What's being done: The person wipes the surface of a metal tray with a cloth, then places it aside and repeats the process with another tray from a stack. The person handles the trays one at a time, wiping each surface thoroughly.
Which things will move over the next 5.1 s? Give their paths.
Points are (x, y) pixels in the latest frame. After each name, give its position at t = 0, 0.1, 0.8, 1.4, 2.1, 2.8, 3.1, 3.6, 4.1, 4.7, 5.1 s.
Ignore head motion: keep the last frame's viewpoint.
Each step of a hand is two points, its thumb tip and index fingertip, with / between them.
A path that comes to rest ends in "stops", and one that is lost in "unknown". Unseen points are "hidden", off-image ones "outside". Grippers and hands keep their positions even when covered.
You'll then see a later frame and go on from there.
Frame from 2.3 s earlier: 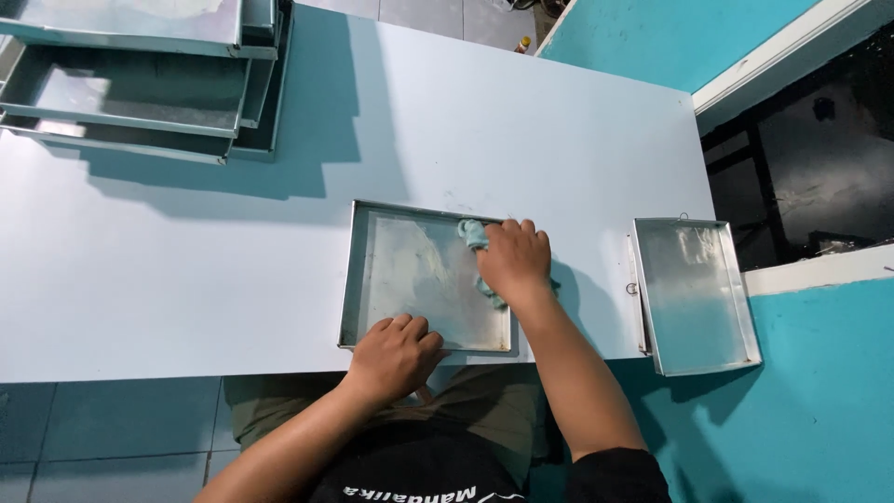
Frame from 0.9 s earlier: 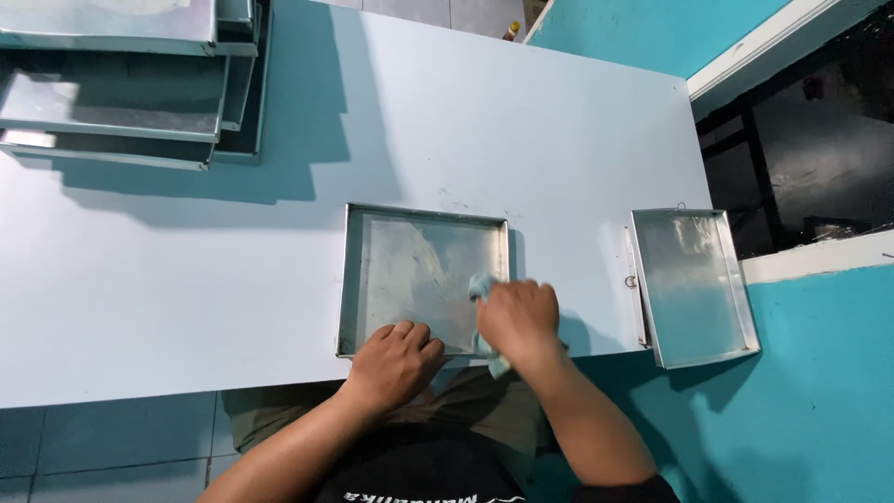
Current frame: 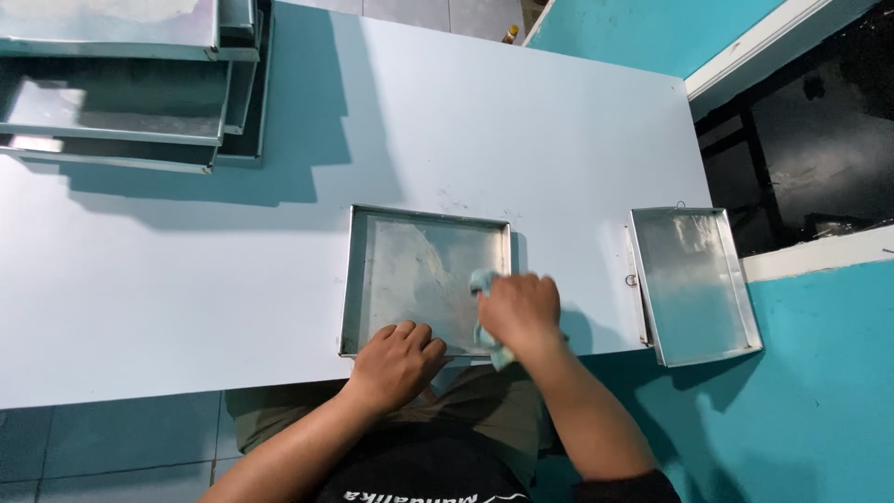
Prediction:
light blue cloth: (490, 316) (487, 289) (491, 323) (493, 333) (483, 274) (482, 257) (486, 309) (481, 251) (486, 295) (486, 330) (484, 245)
right hand: (477, 293)/(502, 306) (476, 273)/(501, 281) (479, 309)/(506, 308) (485, 330)/(503, 326) (480, 276)/(493, 267) (473, 242)/(494, 244) (477, 316)/(494, 322) (475, 241)/(492, 247) (475, 285)/(497, 292) (477, 326)/(502, 336) (483, 251)/(498, 236)

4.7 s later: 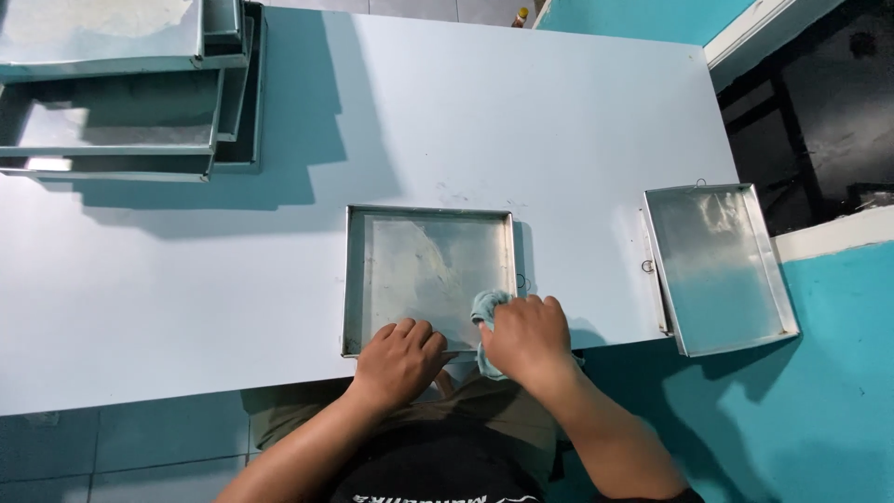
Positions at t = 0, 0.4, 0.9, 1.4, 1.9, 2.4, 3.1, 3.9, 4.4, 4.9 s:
light blue cloth: (489, 324) (484, 237) (435, 213) (415, 215) (473, 218) (399, 218) (417, 215) (502, 222) (488, 256) (472, 280)
right hand: (479, 320)/(507, 330) (482, 243)/(498, 227) (450, 221)/(432, 203) (428, 211)/(423, 214) (470, 217)/(479, 214) (414, 207)/(405, 212) (419, 209)/(421, 205) (521, 214)/(511, 221) (490, 255)/(500, 240) (468, 283)/(484, 268)

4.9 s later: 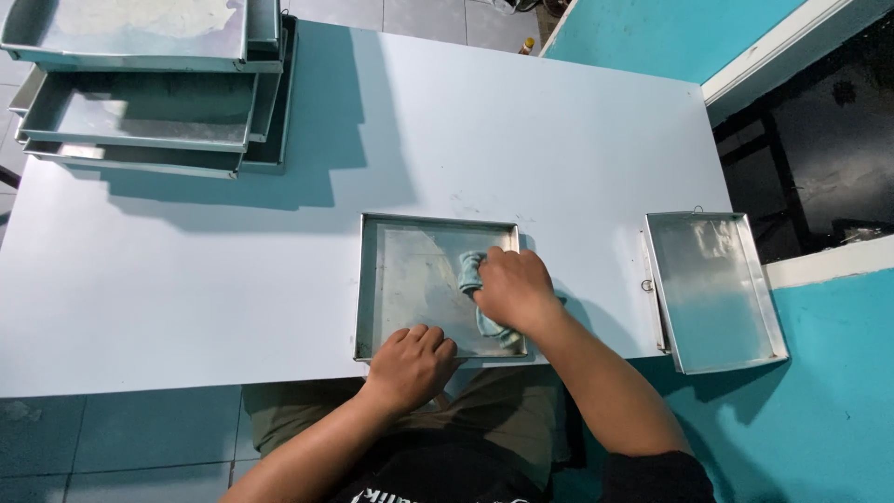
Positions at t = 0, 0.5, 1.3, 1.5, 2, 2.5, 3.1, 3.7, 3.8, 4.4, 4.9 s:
light blue cloth: (482, 291) (477, 259) (488, 262) (484, 304) (493, 272) (504, 344) (486, 275) (480, 263) (478, 260) (476, 293) (476, 296)
right hand: (478, 294)/(493, 280) (473, 249)/(486, 247) (477, 256)/(499, 249) (465, 304)/(498, 296) (482, 242)/(505, 242) (476, 337)/(495, 337) (472, 252)/(490, 248) (473, 239)/(490, 235) (469, 237)/(486, 233) (467, 293)/(473, 264) (481, 302)/(475, 279)

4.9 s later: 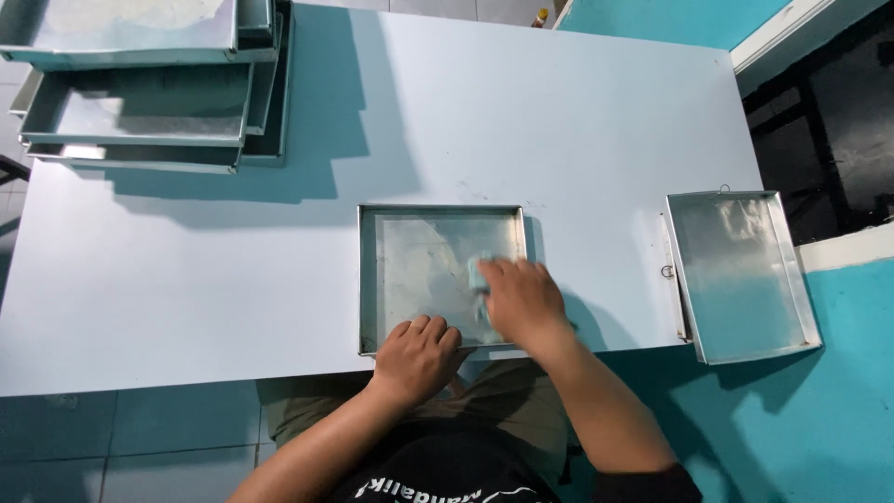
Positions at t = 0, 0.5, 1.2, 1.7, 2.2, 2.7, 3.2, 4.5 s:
light blue cloth: (485, 288) (489, 254) (500, 289) (491, 321) (487, 252) (497, 308) (498, 288) (493, 273)
right hand: (489, 293)/(483, 270) (495, 240)/(488, 222) (506, 279)/(494, 263) (498, 327)/(486, 319) (493, 242)/(483, 224) (509, 306)/(498, 303) (502, 277)/(495, 264) (496, 265)/(493, 253)

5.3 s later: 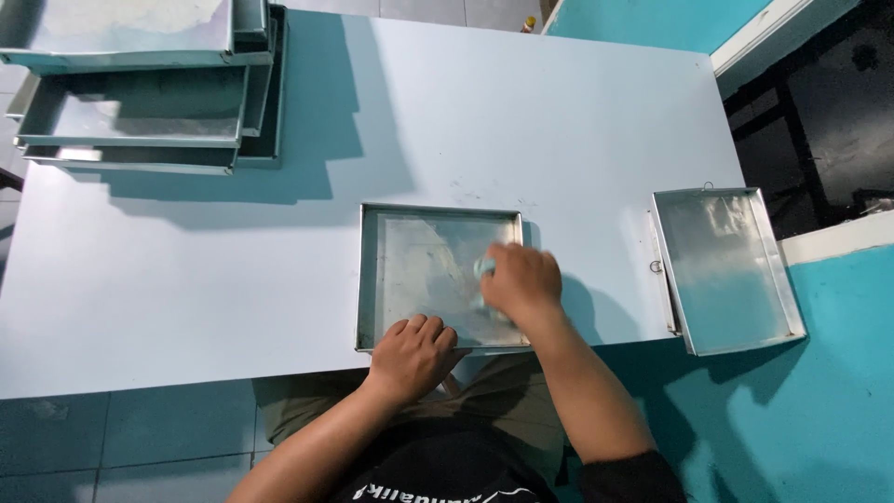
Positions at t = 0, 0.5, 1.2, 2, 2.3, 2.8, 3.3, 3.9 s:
light blue cloth: (487, 281) (481, 294) (479, 260) (480, 265) (479, 319) (477, 271) (485, 262) (496, 312)
right hand: (492, 271)/(492, 268) (486, 292)/(483, 287) (483, 254)/(484, 246) (482, 256)/(483, 246) (487, 318)/(479, 305) (485, 262)/(487, 250) (490, 254)/(492, 240) (490, 327)/(504, 293)

